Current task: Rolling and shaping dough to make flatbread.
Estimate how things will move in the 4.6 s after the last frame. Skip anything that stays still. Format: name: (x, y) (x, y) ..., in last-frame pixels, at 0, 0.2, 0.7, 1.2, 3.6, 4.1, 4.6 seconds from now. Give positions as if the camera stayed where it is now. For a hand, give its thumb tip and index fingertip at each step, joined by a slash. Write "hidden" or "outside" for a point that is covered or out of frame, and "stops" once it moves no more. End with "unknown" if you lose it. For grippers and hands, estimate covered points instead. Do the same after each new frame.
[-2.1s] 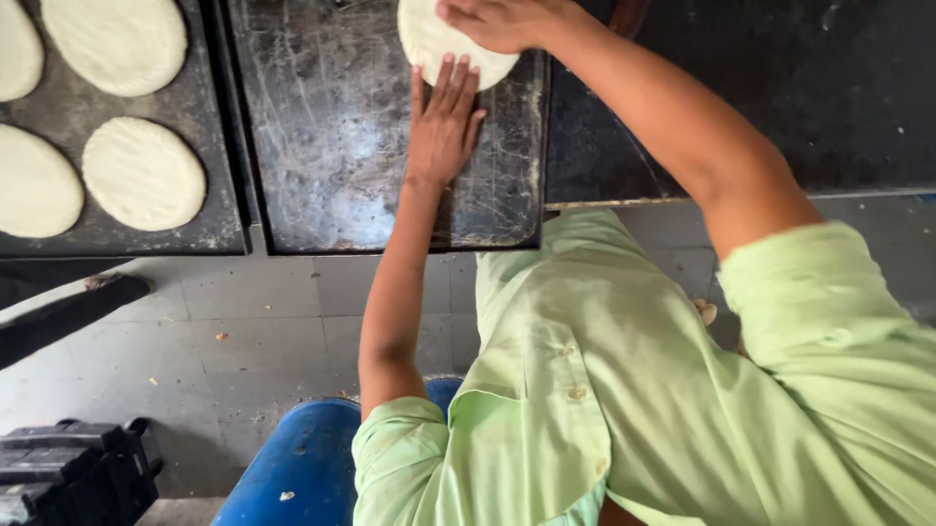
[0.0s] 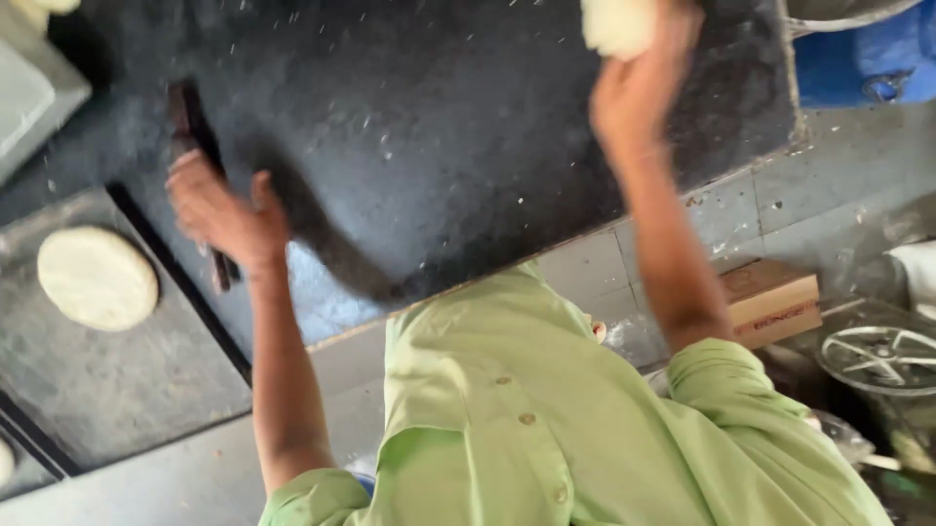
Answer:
dark wooden rolling pin: (199, 168) (198, 174) (250, 151) (346, 150) (349, 212) (354, 221) (358, 206)
white dough round: (619, 23) (430, 105) (357, 139) (349, 156) (322, 172) (319, 164) (328, 170)
left hand: (264, 171)/(187, 164) (234, 218)/(197, 234) (253, 195)/(214, 185) (319, 169)/(289, 142) (327, 233)/(294, 213) (335, 245)/(304, 219) (332, 216)/(293, 191)
right hand: (623, 46)/outside (446, 147)/(420, 106) (356, 169)/(339, 99) (369, 120)/(372, 115) (387, 171)/(393, 167) (399, 188)/(409, 190) (401, 167)/(404, 150)

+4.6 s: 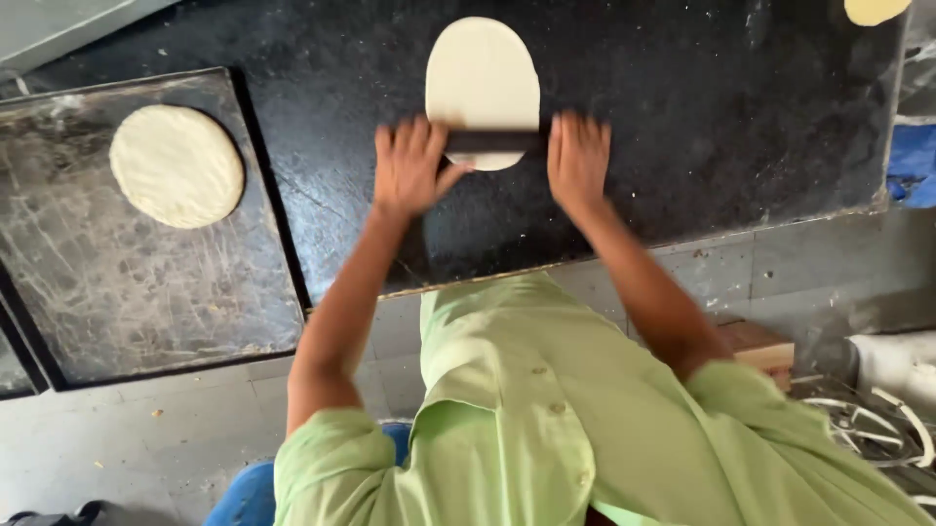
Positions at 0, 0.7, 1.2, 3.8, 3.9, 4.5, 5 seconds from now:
dark wooden rolling pin: (490, 140) (324, 76) (327, 69) (310, 4) stops
white dough round: (483, 92) (479, 60) (454, 29) outside stops
left hand: (465, 143)/(431, 105) (339, 122)/(310, 134) (346, 118)/(316, 127) (380, 88)/(345, 48) (379, 73)/(342, 37) (338, 43)/(303, 7) (461, 13)/outside
right hand: (555, 111)/(559, 97) (487, 16)/(490, 18) (454, 78)/(456, 49) unknown

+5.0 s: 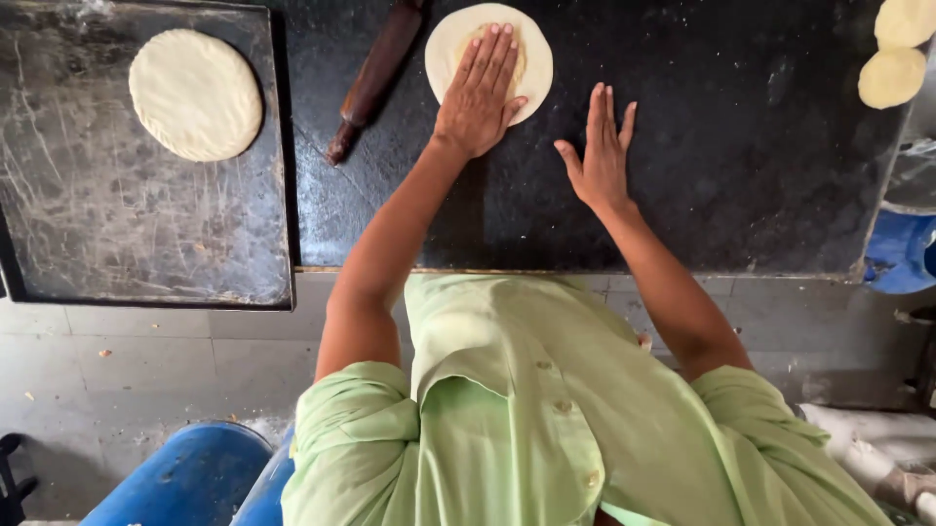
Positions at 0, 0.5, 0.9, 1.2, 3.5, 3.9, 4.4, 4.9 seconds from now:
dark wooden rolling pin: (380, 66) (380, 66) (380, 66) (380, 66) outside (503, 49) (625, 140) (695, 160)
yellow filling lump: (490, 57) (513, 61) (507, 66) (522, 68) (547, 100) stops
white dough round: hidden hidden hidden hidden hidden (692, 119) (689, 146) (655, 152)
left hand: (530, 97)/(513, 36) (524, 82)/(504, 24) (544, 97)/(525, 39) (531, 81)/(508, 21) (466, 38)/(430, 5) (484, 81)/(450, 56) (578, 166)/(556, 139) (655, 144)/(644, 97)

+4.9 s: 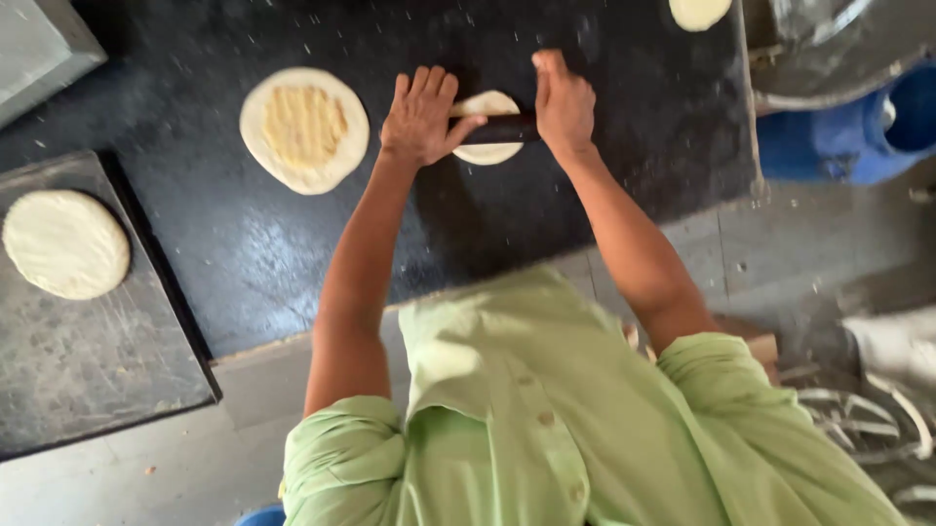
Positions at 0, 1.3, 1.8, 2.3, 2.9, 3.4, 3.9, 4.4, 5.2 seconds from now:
dark wooden rolling pin: (490, 129) (477, 152) (526, 73) (483, 209) (497, 129) (497, 145) (485, 63) (503, 218) (453, 224)
white dough round: (487, 127) (492, 89) (519, 88) (501, 93) (478, 99) (484, 108) (488, 133) (499, 129) (385, 100)
left hand: (481, 120)/(451, 79) (457, 178)/(432, 149) (503, 70)/(461, 34) (453, 230)/(443, 204) (477, 155)/(445, 126) (467, 158)/(436, 123) (444, 55)/(417, 45) (459, 229)/(457, 197) (423, 243)/(408, 214)
right hand: (536, 51)/(536, 43) (539, 77)/(550, 59) (588, 32)/(591, 27) unknown

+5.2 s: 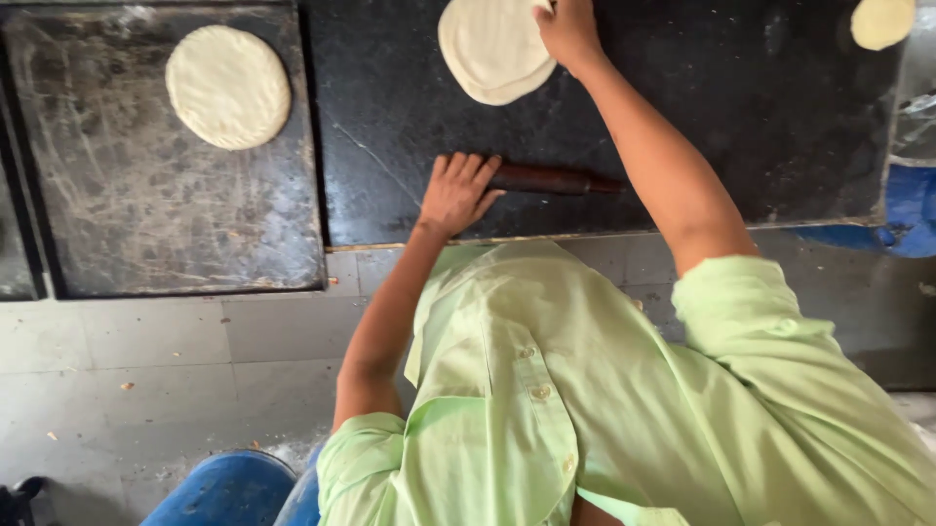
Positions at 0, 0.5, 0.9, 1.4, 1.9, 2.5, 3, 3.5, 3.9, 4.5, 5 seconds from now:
dark wooden rolling pin: (538, 178) (467, 129) outside (381, 0) stops
white dough round: (500, 38) (511, 36) (520, 33) (511, 40) (509, 48) (498, 41) (518, 45) (518, 46) (520, 41) stops
left hand: (501, 190)/(497, 156) (447, 169)/(422, 141) (382, 51)/(341, 41) (434, 62)/(420, 21) (489, 97)/(488, 47) (490, 89)/(472, 38) (539, 96)/(542, 45) (542, 84)/(553, 49) (542, 84)/(554, 47) (542, 83)/(558, 46) (544, 79)/(561, 40)
right hand: (533, 13)/(541, 4) (513, 65)/(523, 6) (503, 36)/outside (481, 47)/outside (531, 65)/(536, 60) outside (538, 5)/outside (547, 10)/outside (551, 16)/outside (560, 10)/outside (562, 13)/outside

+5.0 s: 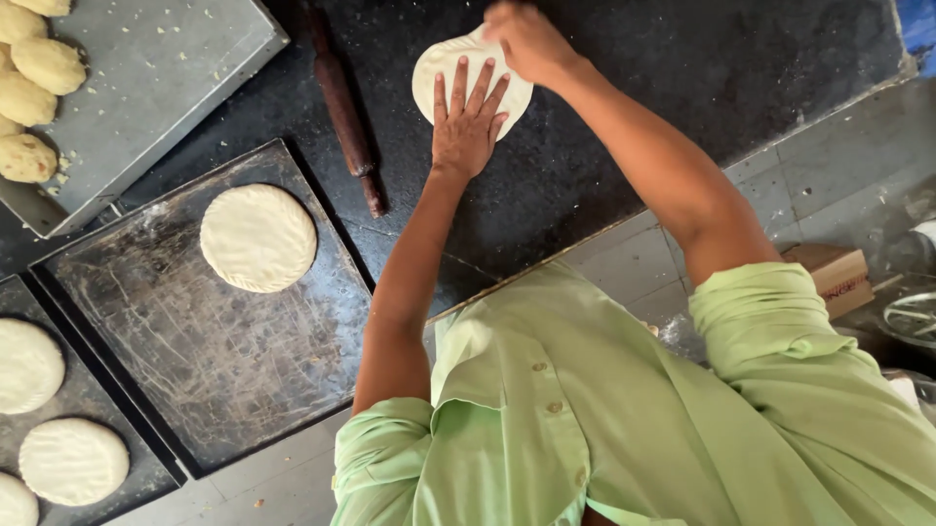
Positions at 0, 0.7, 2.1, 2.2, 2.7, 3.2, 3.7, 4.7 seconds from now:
white dough round: (472, 85) (470, 78) (477, 82) (476, 80) (473, 82) (472, 83) (454, 106) (481, 125)
left hand: (506, 114)/(507, 73) (515, 137)/(513, 90) (525, 134)/(523, 84) (522, 135)/(522, 87) (524, 144)/(524, 100) (524, 148)/(524, 102) (467, 86)/(444, 46) (473, 129)/(461, 98)
right hand: (498, 48)/(477, 30) (503, 41)/(483, 22) (531, 80)/(511, 52) (532, 76)/(511, 45) (526, 84)/(509, 60) (519, 89)/(511, 64) (565, 117)/(562, 93) (555, 138)/(554, 113)

